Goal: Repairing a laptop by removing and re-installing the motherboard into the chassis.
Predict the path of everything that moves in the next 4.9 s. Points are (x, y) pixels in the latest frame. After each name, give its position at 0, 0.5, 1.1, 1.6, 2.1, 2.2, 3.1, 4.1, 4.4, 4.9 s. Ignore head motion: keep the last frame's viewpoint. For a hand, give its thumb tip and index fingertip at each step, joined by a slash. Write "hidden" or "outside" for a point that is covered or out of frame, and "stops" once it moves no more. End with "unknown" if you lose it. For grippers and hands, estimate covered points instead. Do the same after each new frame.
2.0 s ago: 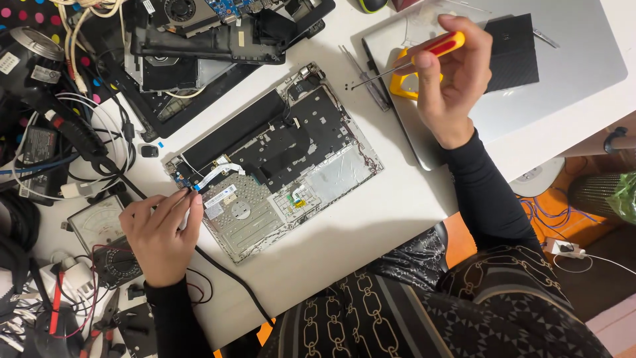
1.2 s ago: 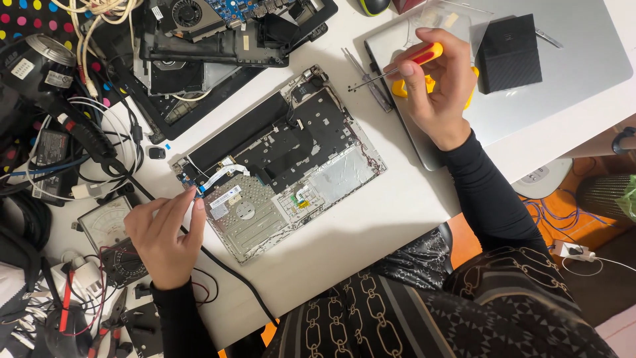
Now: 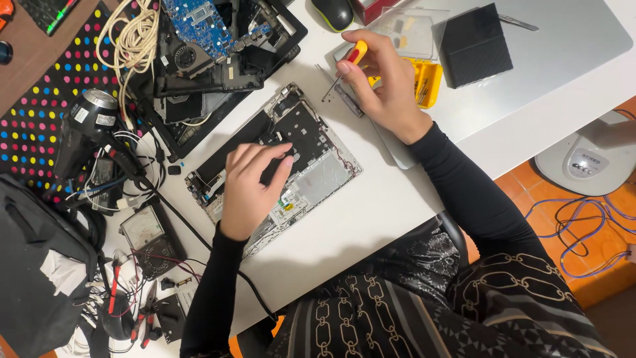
red and yellow screwdriver: (346, 67) (348, 64) (351, 62) (374, 46) (377, 43) (383, 38) (389, 36) (301, 135) (258, 152) (248, 151)
left hand: (290, 161)/(289, 148) (311, 126)/(310, 116) (319, 111)/(321, 103) (301, 145)/(300, 132) (328, 105)/(323, 102) (329, 104)/(323, 103) (280, 132)/(282, 131) (149, 178)/(173, 174) (154, 176)/(177, 173) (157, 175)/(179, 172)
right hand: (342, 65)/(350, 36) (339, 64)/(347, 34) (344, 59)/(353, 26) (376, 32)/(395, 1) (390, 26)/outside (396, 21)/outside (425, 5)/outside (337, 144)/(364, 86) (294, 163)/(316, 123) (272, 169)/(311, 109)

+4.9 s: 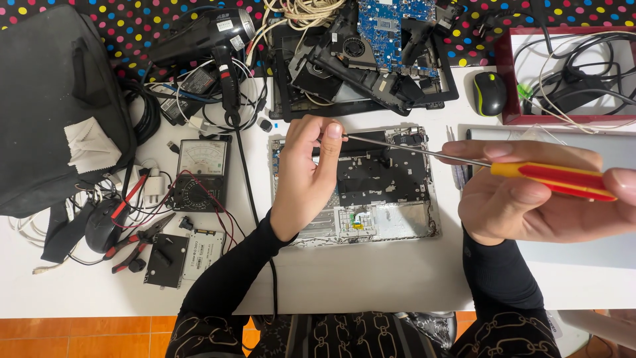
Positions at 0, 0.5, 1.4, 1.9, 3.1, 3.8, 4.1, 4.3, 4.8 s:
red and yellow screwdriver: (483, 165) (485, 164) (340, 98) (272, 110) (267, 123) (270, 121) (272, 121) (273, 120) (276, 117)
left hand: (339, 127)/(340, 135) (341, 129)/(343, 137) (297, 136)/(305, 145) (269, 157)/(267, 154) (273, 165)/(276, 156) (278, 161)/(276, 157) stops
right hand: (536, 195)/(611, 173) (535, 187)/(608, 165) (344, 92)/(365, 48) (278, 106)/(275, 70) (265, 122)/(256, 95) (273, 119)/(262, 90) (275, 118)/(264, 89) (272, 117)/(263, 89) (275, 115)/(266, 84)

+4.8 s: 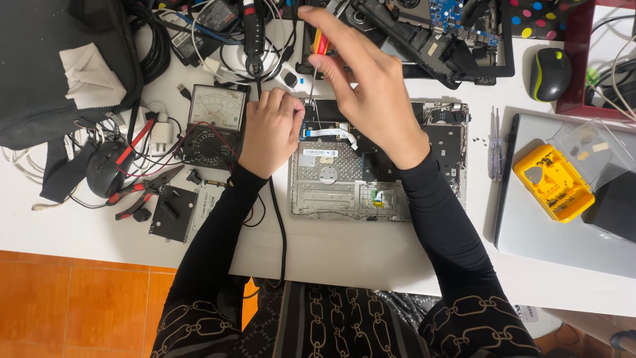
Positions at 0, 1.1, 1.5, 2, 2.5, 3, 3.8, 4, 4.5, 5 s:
red and yellow screwdriver: (316, 64) (317, 61) (318, 63) (319, 60) (337, 53) (323, 60) (313, 71) (315, 70) (316, 68) (305, 77)
left hand: (302, 113)/(298, 111) (301, 115)/(298, 110) (303, 115)/(298, 114) (298, 112)/(294, 109) (284, 105)/(295, 105) (284, 108)/(297, 109) (284, 105)/(297, 110) (287, 106)/(296, 107) (301, 117)/(297, 111) (304, 122)/(300, 116)
right hand: (313, 61)/(313, 16) (315, 55)/(316, 16) (313, 60)/(314, 19) (315, 56)/(319, 13) (346, 42)/outside (329, 52)/(353, 4) (314, 65)/(330, 26) (314, 64)/(329, 25) (307, 63)/(315, 29) (294, 79)/(286, 42)

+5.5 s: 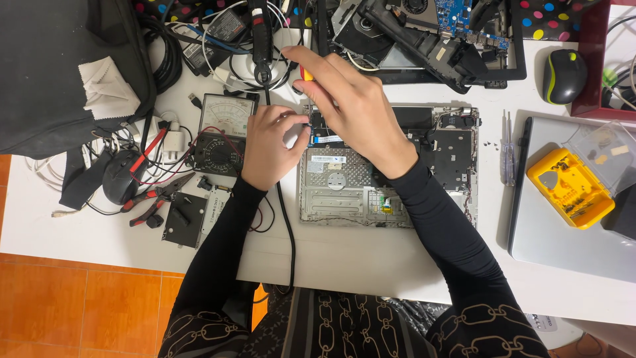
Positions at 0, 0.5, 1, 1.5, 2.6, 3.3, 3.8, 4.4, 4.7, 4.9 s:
red and yellow screwdriver: (308, 82) (308, 83) (314, 77) (309, 82) (312, 84) (310, 87) (306, 99) (309, 87) stops
left hand: (307, 130)/(307, 121) (310, 136)/(306, 120) (310, 145)/(307, 123) stops
right hand: (297, 84)/(289, 52) (296, 89)/(287, 54) (311, 79)/(300, 44) (302, 83)/(295, 49) (307, 86)/(294, 62) (304, 86)/(294, 61) (302, 91)/(292, 74) (315, 87)/(294, 64) (305, 87)/(300, 64) (305, 86)/(301, 65)

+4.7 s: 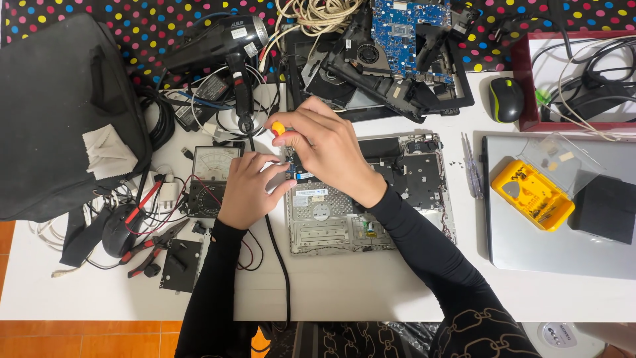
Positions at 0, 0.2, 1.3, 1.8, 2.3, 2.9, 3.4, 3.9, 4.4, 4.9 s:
red and yellow screwdriver: (281, 136) (280, 135) (279, 134) (288, 130) (300, 119) (437, 130) (366, 155) (375, 148) (384, 139) (381, 142)
small wireless card with antenna wire: hidden hidden hidden (325, 171) (325, 171) (325, 171) (323, 172) (328, 165) (334, 156) (333, 154)
left hand: (294, 185)/(286, 167) (293, 185)/(286, 168) (285, 188)/(282, 160) (289, 189)/(284, 165) (288, 189)/(282, 163) (304, 191)/(299, 176) (305, 186)/(298, 178) (306, 185)/(302, 180) (314, 191)/(312, 162) (318, 192)/(313, 165)
right hand: (278, 138)/(270, 121) (277, 138)/(272, 122) (274, 139)/(273, 117) (281, 129)/(282, 106) (298, 115)/(303, 95) (459, 121)/(463, 110) (335, 180)/(329, 162) (338, 173)/(333, 159) (350, 160)/(338, 146) (338, 164)/(333, 148)

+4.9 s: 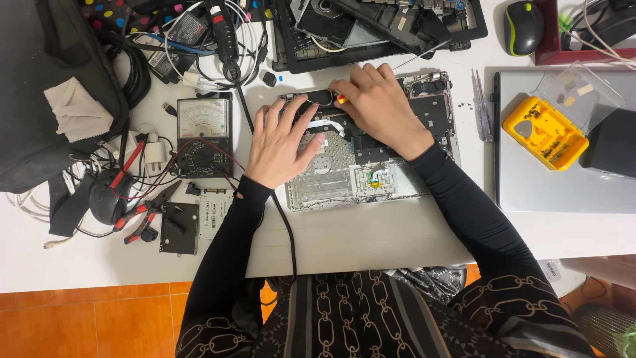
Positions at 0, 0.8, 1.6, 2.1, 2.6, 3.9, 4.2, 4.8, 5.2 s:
red and yellow screwdriver: (391, 73) (407, 59) (618, 52) (560, 101) (493, 93) (466, 125) stops
left hand: (321, 136)/(313, 106) (326, 140)/(318, 105) (329, 136)/(320, 100) (328, 134)/(323, 107) (325, 130)/(321, 106) (313, 115)/(305, 87) (308, 115)/(300, 91) (307, 112)/(297, 84) (307, 111)/(299, 86)
right hand: (340, 104)/(335, 85) (362, 83)/(353, 68) (621, 51)/(635, 64) (559, 85)/(578, 93) (499, 109)/(510, 106) (479, 63)/(486, 49) outside outside outside

